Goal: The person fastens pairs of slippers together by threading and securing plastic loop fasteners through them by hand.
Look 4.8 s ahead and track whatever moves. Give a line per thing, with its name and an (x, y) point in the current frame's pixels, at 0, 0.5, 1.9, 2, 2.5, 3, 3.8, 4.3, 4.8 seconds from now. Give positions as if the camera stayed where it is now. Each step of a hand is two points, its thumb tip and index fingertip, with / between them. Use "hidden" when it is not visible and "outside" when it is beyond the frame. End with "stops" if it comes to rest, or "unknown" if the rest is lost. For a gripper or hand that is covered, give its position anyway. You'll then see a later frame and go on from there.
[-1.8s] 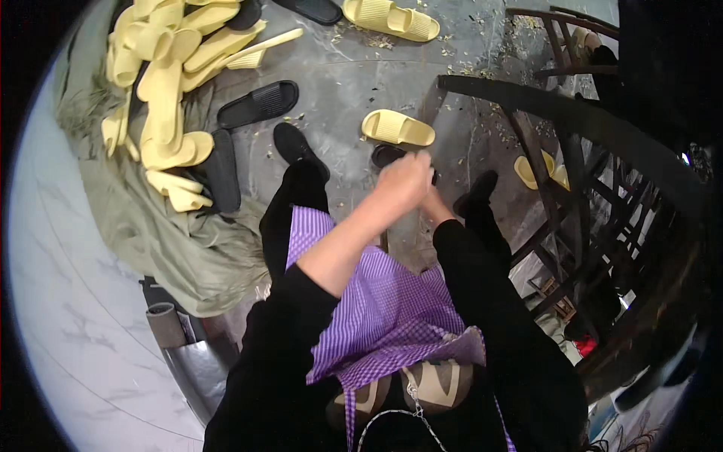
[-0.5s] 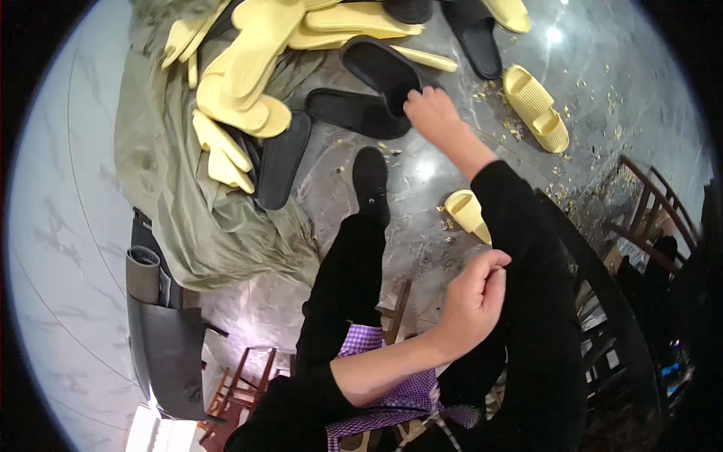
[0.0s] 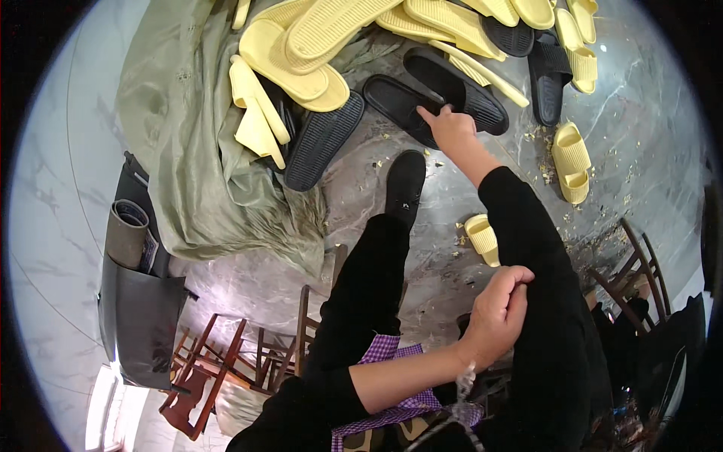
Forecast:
black slipper: (455, 90) (501, 164) (542, 210) (523, 252) (485, 413) outside (434, 437) (456, 394) (453, 403)
black slipper: (403, 110) (461, 153) (521, 238) (520, 292) outside outside outside outside outside
left hand: (522, 284)/(527, 272) (542, 298)/(546, 292) (553, 297)/(556, 289) (545, 278)/(548, 264) (414, 383)/(426, 369) outside/(401, 443) (342, 436)/(362, 424) (357, 396)/(373, 385) (354, 374)/(369, 368)
right hand: (442, 123)/(432, 107) (479, 181)/(480, 174) (524, 265)/(517, 253) (514, 286)/(514, 273) outside/(438, 448) outside outside (384, 428)/(388, 423) (397, 437)/(399, 430)

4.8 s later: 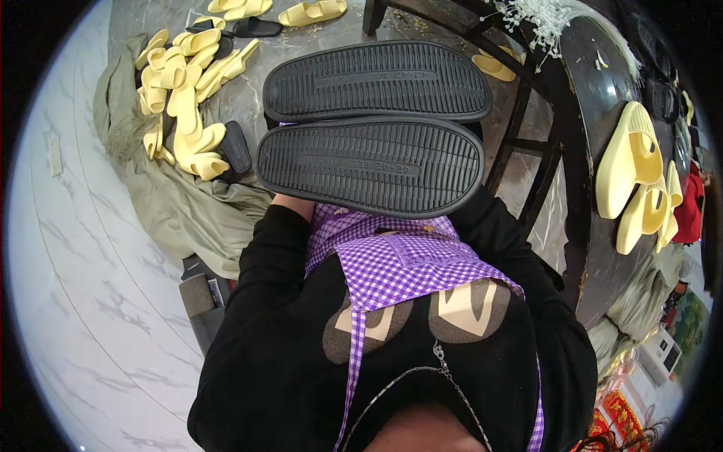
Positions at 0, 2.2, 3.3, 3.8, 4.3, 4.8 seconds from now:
yellow slipper: (202, 159) (202, 159) (198, 166) (222, 146) outside hidden
yellow slipper: (210, 169) (210, 169) (213, 182) (246, 166) (243, 40) (593, 60)
yellow slipper: (627, 158) (627, 158) (627, 158) (627, 158) (627, 158) (643, 168)
left hand: (296, 156)/(307, 147) (349, 100)/(353, 102) (213, 155)/(202, 171) (234, 153)/(214, 158) (220, 19)/(188, 18) unknown

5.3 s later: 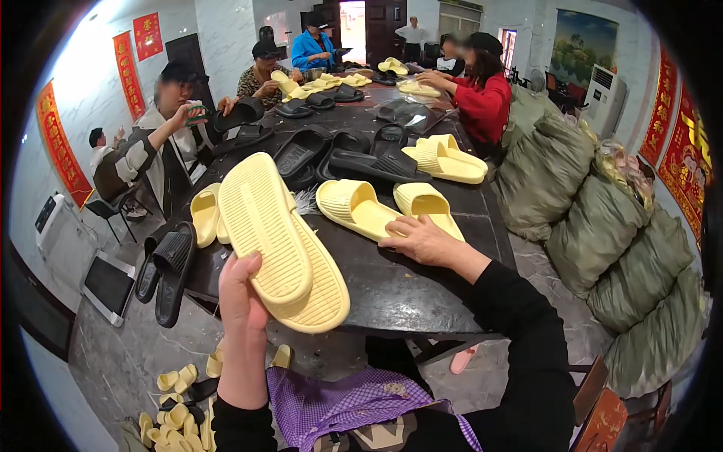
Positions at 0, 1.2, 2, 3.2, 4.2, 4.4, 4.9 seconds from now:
yellow slipper: (263, 226) (400, 186) hidden (372, 236) (341, 263) (354, 276) (358, 275)
yellow slipper: (308, 282) (407, 252) (381, 275) (398, 282) (428, 226) (402, 258) (407, 257)
left hand: (256, 257)/(260, 234) (332, 244)/(349, 240) (251, 232)/(232, 139) (359, 234)/(336, 190) (319, 250)/(320, 207) (340, 250)/(341, 214) (253, 229)/(250, 229)
right hand: (400, 251)/(386, 243) (418, 207)/(411, 196) (400, 237)/(395, 233) (398, 273)/(398, 257) (458, 198)/(441, 199) (429, 217)/(413, 218) (412, 232)/(402, 232)

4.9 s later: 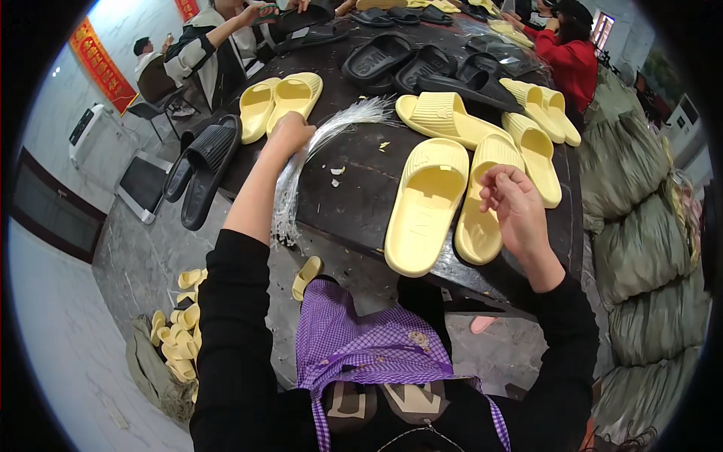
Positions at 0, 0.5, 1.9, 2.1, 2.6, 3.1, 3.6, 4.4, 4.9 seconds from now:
yellow slipper: (483, 201) (483, 201) (483, 201) (483, 201) (483, 201) (483, 201) (482, 199) (473, 217) (474, 218)
thin plastic loop fastener: hidden (289, 136) (339, 166) (362, 153) (429, 162) (474, 216) (502, 144) (496, 162) (496, 161)
left hand: (311, 129)/(306, 129) (293, 117)/(290, 124) (320, 171)/(319, 166) (293, 176)/(290, 172) (375, 163)/(373, 147) (467, 216)/(457, 214) (447, 227)/(437, 235) (465, 270)/(451, 277) (455, 244)/(456, 248)
right hand: (502, 175)/(491, 172) (502, 172)/(492, 170) (358, 170)/(363, 164) (392, 145)/(399, 144) (464, 171)/(470, 172) (488, 217)/(486, 210) (509, 149)/(506, 146) (502, 168)/(496, 168) (501, 166)/(496, 167)

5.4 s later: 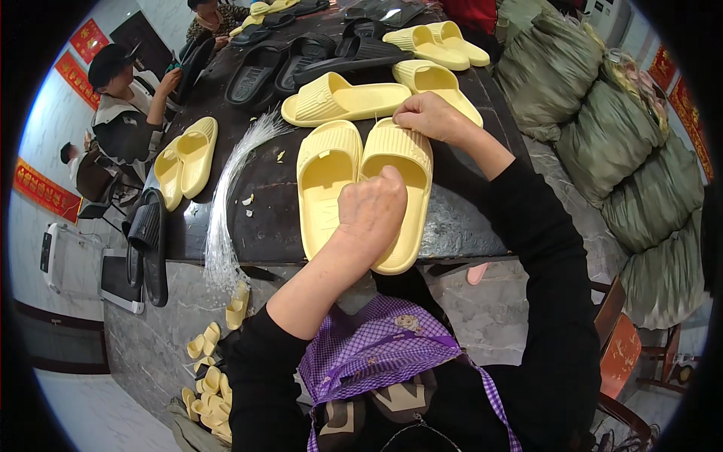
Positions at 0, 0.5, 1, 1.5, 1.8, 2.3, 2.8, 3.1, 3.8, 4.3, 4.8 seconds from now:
yellow slipper: (328, 189) (328, 189) (328, 189) (328, 189) (328, 189) (328, 189) (330, 218) (329, 219) (328, 220) (329, 221) (332, 228)
yellow slipper: (400, 194) (403, 198) (396, 197) (395, 199) (396, 199) (392, 196) (394, 212) stops
thin plastic loop fastener: (392, 120) hidden hidden hidden hidden (345, 120) (351, 119) (346, 123) (349, 120) stops
left hand: (383, 190)/(383, 194) (381, 187)/(381, 188) (355, 177)/(348, 176) (347, 172)/(343, 170) (348, 170)/(343, 169) (323, 135)/(322, 124) (346, 123)/(348, 123) (341, 120)/(343, 120) (347, 121)/(348, 120) (348, 125)/(350, 124) (340, 129)/(333, 124)
right hand: (397, 120)/(398, 123) (376, 121)/(378, 118) (376, 113)/(375, 113) (369, 126)/(371, 127) (370, 129)/(369, 130) (364, 111)/(361, 109) (363, 121)/(361, 118) (354, 127)/(354, 130) (359, 127)/(361, 130) (360, 126)/(362, 130) (365, 115)/(365, 117)

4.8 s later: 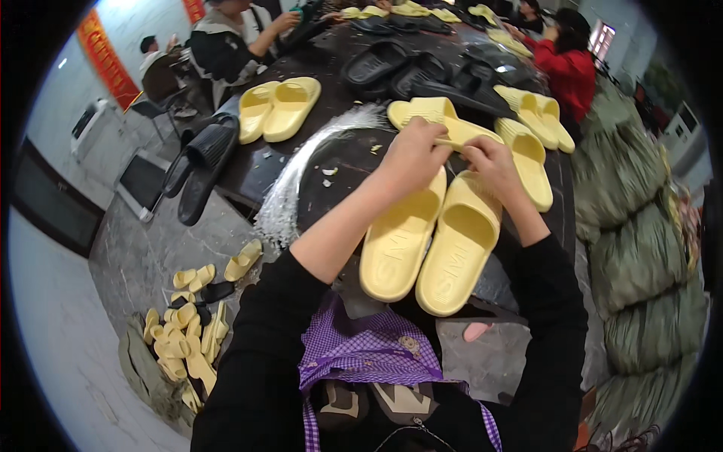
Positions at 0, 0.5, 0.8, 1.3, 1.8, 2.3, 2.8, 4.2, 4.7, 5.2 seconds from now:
yellow slipper: (401, 232) (390, 202) (294, 90) (276, 70) stops
yellow slipper: (460, 243) (449, 227) (356, 89) (316, 76) stops
yellow slipper: (443, 121) (443, 121) (443, 121) (443, 121) (449, 132) (400, 199) (389, 205) (418, 203) stops
yellow slipper: (528, 162) (528, 162) (528, 162) (528, 164) (531, 162) (493, 185) (485, 191) (481, 210) stops
thin plastic loop fastener: hidden hidden hidden hidden hidden hidden hidden hidden (288, 159) (289, 143)
left hand: (445, 151)/(440, 144) (433, 193)/(433, 174) (330, 58)/(331, 43) (366, 101)/(360, 94) (426, 116)/(411, 104) (393, 153)/(410, 150) (392, 181)/(411, 169) (310, 131)/(309, 131) (286, 159)/(280, 160) (281, 147)/(279, 151)
right hand: (465, 149)/(463, 151) (483, 141)/(479, 145) (486, 140)/(482, 145) (529, 142)/(534, 145) (529, 144)/(531, 148) (525, 168)/(506, 164) (524, 175)/(507, 173) (495, 193)/(486, 192) (489, 196)/(481, 197) (488, 194)/(481, 197)

